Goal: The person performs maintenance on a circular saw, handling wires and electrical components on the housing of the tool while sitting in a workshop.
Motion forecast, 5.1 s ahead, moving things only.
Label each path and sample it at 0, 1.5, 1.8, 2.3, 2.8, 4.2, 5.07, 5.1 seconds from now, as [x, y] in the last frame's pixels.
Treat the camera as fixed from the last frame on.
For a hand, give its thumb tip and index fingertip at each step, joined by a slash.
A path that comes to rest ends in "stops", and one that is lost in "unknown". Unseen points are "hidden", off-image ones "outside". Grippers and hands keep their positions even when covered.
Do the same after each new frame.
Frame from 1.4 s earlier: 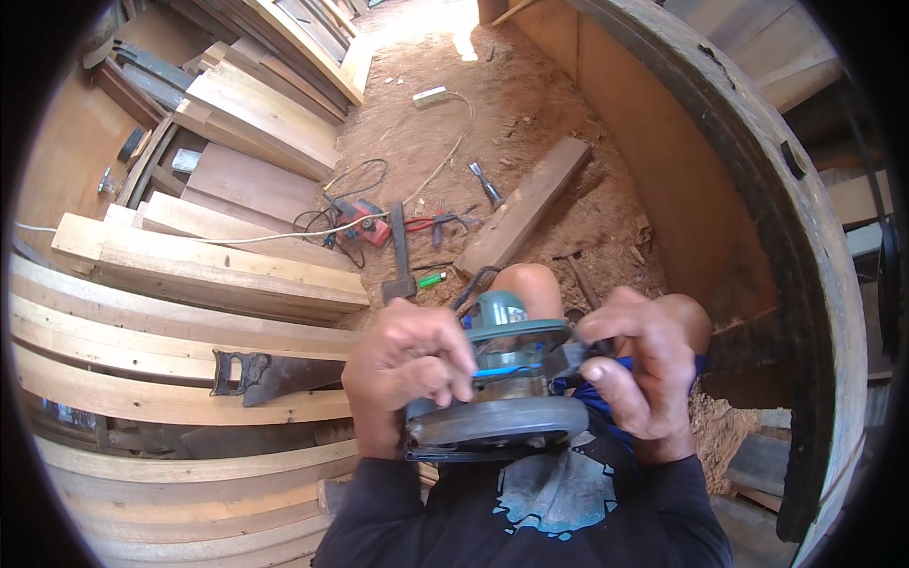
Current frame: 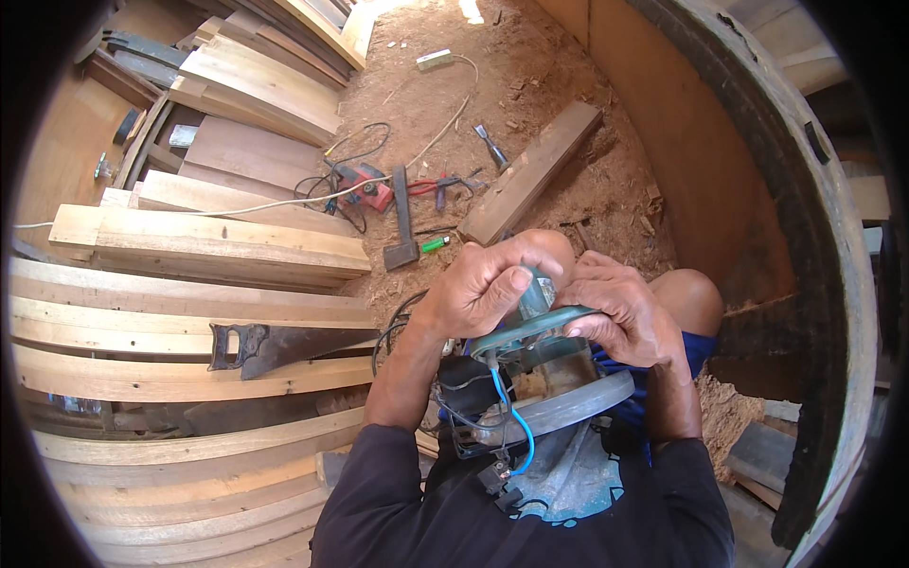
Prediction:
teal circular saw with exposed wiring: [537, 366] [566, 355] [568, 353] [570, 351] [571, 351] [564, 362] stops
left hand: [530, 276]/[553, 265] [511, 313]/[530, 309] [504, 277]/[518, 272] [511, 290]/[516, 281] [516, 315]/[525, 304] [532, 364]/[535, 318] [537, 373]/[531, 341] [538, 373]/[531, 341]
right hand: [564, 342]/[563, 318] [611, 324]/[594, 306] [615, 322]/[597, 306] [617, 325]/[598, 310] [617, 324]/[597, 309] [595, 403]/[578, 376] [583, 373]/[585, 360] [583, 375]/[585, 361]

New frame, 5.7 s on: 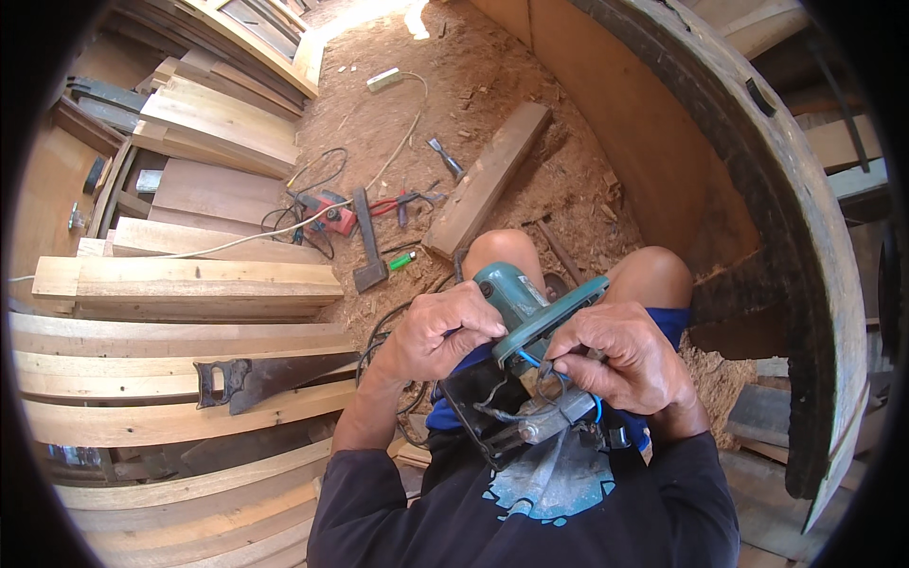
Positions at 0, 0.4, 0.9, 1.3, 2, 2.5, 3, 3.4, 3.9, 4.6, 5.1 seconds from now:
teal circular saw with exposed wiring: [533, 355] [534, 357] [533, 357] [528, 360] [521, 364] [528, 368] [528, 366] [531, 369] [518, 364] [528, 356] [517, 380]
left hand: [494, 337]/[497, 331] [500, 340]/[500, 336] [501, 337]/[499, 334] [495, 339]/[500, 340] [495, 372]/[494, 347] [512, 374]/[496, 343] [507, 361]/[495, 340] [502, 360]/[494, 338] [475, 352]/[478, 329] [460, 345]/[454, 327] [480, 362]/[471, 340]
right hand: [564, 367]/[561, 359] [565, 363]/[574, 354] [553, 380]/[566, 353] [538, 380]/[555, 355] [525, 382]/[536, 366] [550, 375]/[540, 354] [531, 362]/[514, 328] [530, 363]/[516, 331] [519, 346]/[497, 312] [544, 318]/[533, 267] [507, 362]/[502, 337]

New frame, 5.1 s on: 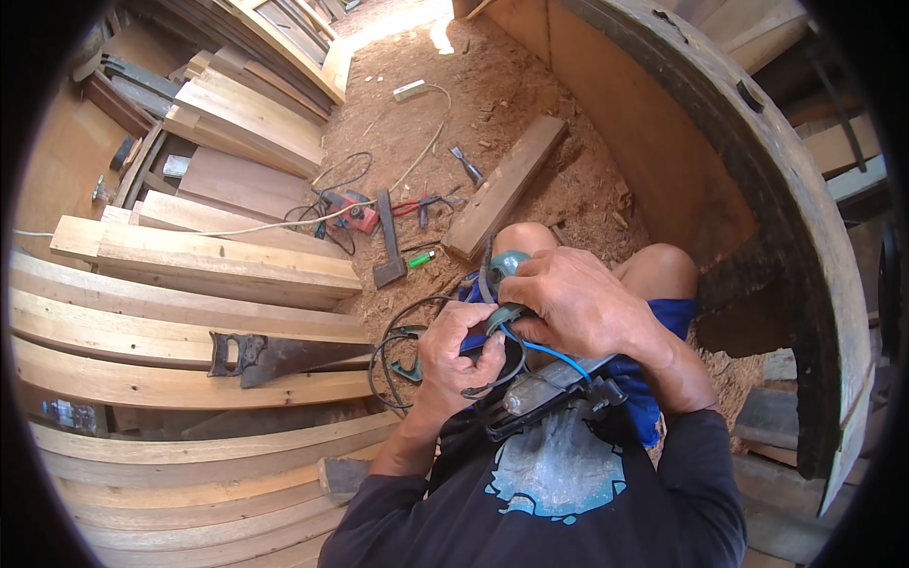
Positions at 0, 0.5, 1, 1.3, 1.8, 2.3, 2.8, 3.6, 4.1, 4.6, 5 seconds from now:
teal circular saw with exposed wiring: [533, 348] [529, 346] [554, 336] [551, 335] [571, 295] [591, 282] [557, 289] [559, 296] [557, 291] [557, 285] [553, 281]
left hand: [497, 334]/[491, 310] [494, 322]/[488, 303] [512, 348]/[511, 310] [513, 340]/[503, 303] [508, 249]/[502, 219] [538, 238]/[535, 216] [507, 262]/[508, 242] [507, 267]/[514, 244] [505, 277]/[511, 239] [480, 301]/[488, 285] [505, 267]/[504, 254]
right hand: [524, 329]/[520, 303] [523, 324]/[512, 294] [562, 318]/[543, 285] [565, 298]/[558, 280] [577, 216]/[587, 212] [594, 213]/[602, 207] [564, 261]/[571, 240] [545, 372]/[518, 342] [622, 325]/[606, 286] [627, 298]/[613, 261] [601, 263]/[581, 220]

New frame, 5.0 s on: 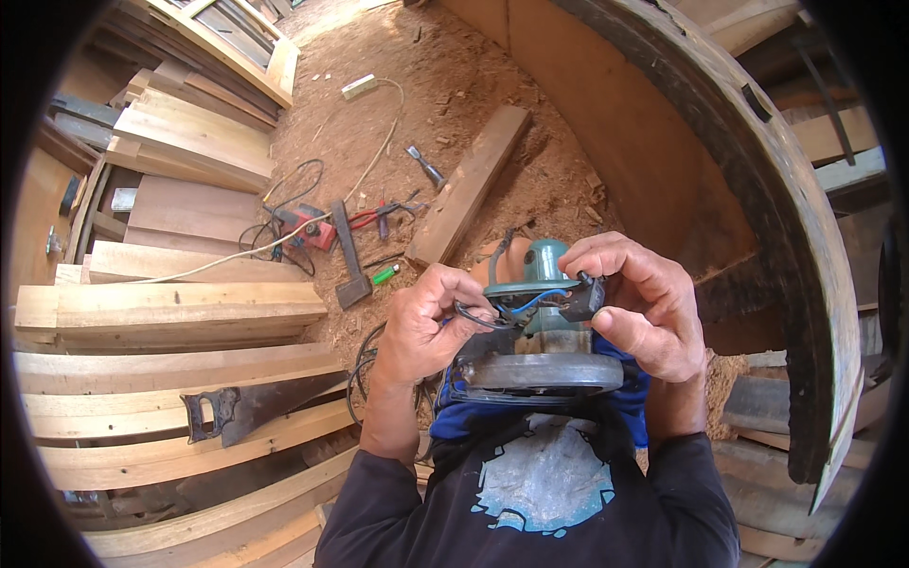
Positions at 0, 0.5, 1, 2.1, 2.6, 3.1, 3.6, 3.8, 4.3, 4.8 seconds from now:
left hand: [484, 310]/[481, 295] [465, 349]/[474, 339] [483, 355]/[486, 334] [483, 321]/[470, 309] [508, 296]/[501, 286] [520, 319]/[506, 295] [515, 315]/[506, 297] [512, 313]/[504, 294] [507, 313]/[486, 283] [507, 307]/[490, 282]
right hand: [602, 325]/[577, 270] [608, 346]/[609, 324] [609, 343]/[588, 326] [559, 296]/[549, 269] [589, 287]/[580, 268] [546, 282]/[534, 263] [569, 309]/[540, 282] [566, 320]/[543, 284] [584, 341]/[580, 314] [573, 347]/[559, 329]

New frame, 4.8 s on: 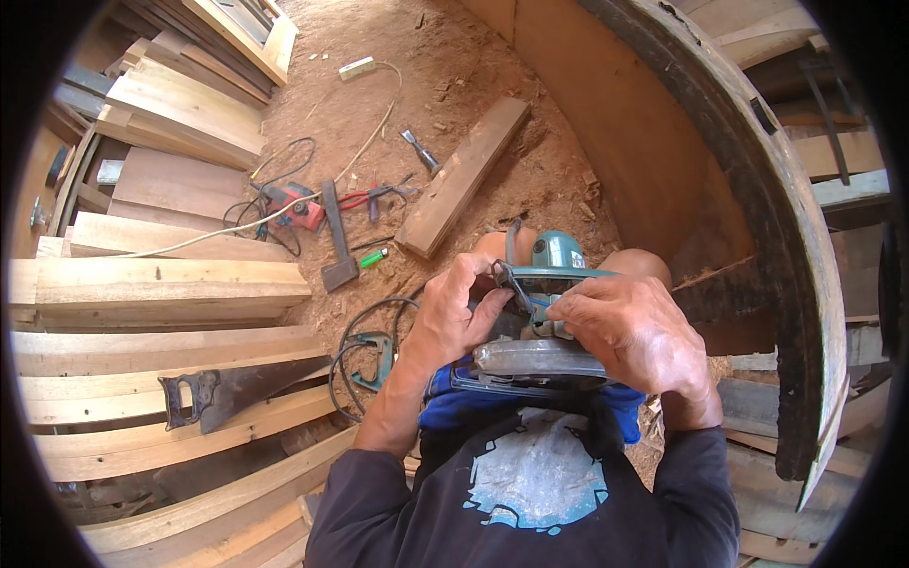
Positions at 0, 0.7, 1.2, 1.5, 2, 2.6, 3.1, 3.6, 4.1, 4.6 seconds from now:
teal circular saw with exposed wiring: [545, 319] [537, 318] [553, 318] [544, 312] [567, 315] [547, 302] [553, 299] [545, 317] stops
left hand: [510, 295]/[495, 268] [507, 306]/[500, 285] [515, 306]/[513, 292] [511, 285]/[518, 260] [552, 282]/[543, 261] [528, 282]/[534, 264] [534, 283]/[529, 267] [512, 302]/[511, 282] [510, 302]/[514, 275] [517, 289]/[518, 267]
right hand: [579, 337]/[566, 318] [567, 336]/[534, 316] [590, 297]/[591, 269] [582, 272]/[587, 274] [627, 294]/[624, 279] [580, 305]/[548, 283] [568, 276]/[557, 261] [553, 294]/[538, 277] [547, 300]/[510, 281] [594, 272]/[594, 238]

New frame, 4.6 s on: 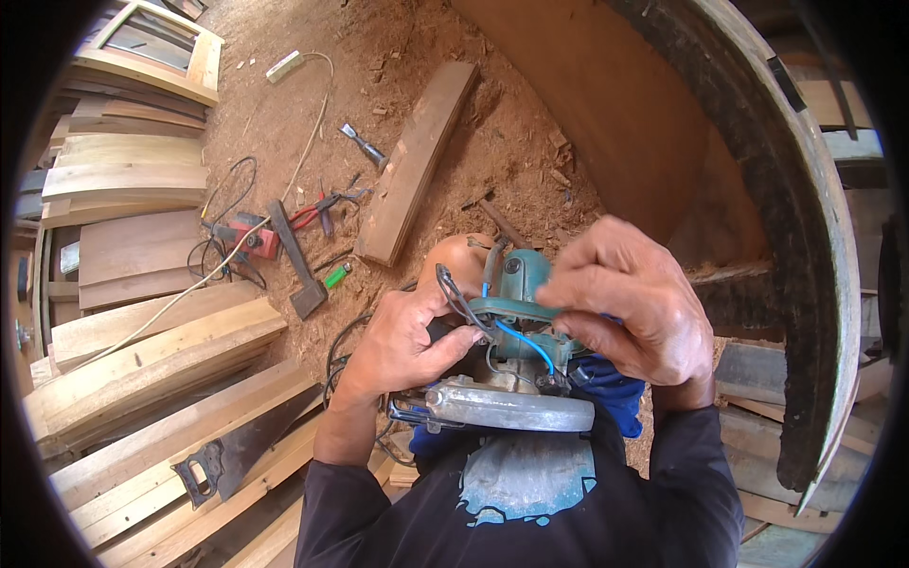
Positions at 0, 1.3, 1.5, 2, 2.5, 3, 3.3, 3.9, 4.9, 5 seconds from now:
teal circular saw with exposed wiring: [508, 358] [506, 352] [512, 351] [518, 353] [514, 350] [512, 345] [517, 346] stops
left hand: [475, 337]/[474, 306] [488, 323]/[479, 298] [487, 325]/[476, 304] [485, 336]/[499, 319] [476, 343]/[476, 331] [470, 329]/[472, 315] [484, 326]/[479, 311] [486, 327]/[483, 303] [490, 325]/[498, 293] [492, 328]/[498, 295]
right hand: [560, 333]/[556, 292] [541, 353]/[507, 333] [553, 341]/[531, 326] [561, 312]/[548, 261] [539, 317]/[525, 271] [535, 320]/[518, 267] [522, 310]/[500, 256] [515, 307]/[515, 253] [527, 306]/[509, 264] [530, 306]/[507, 260]

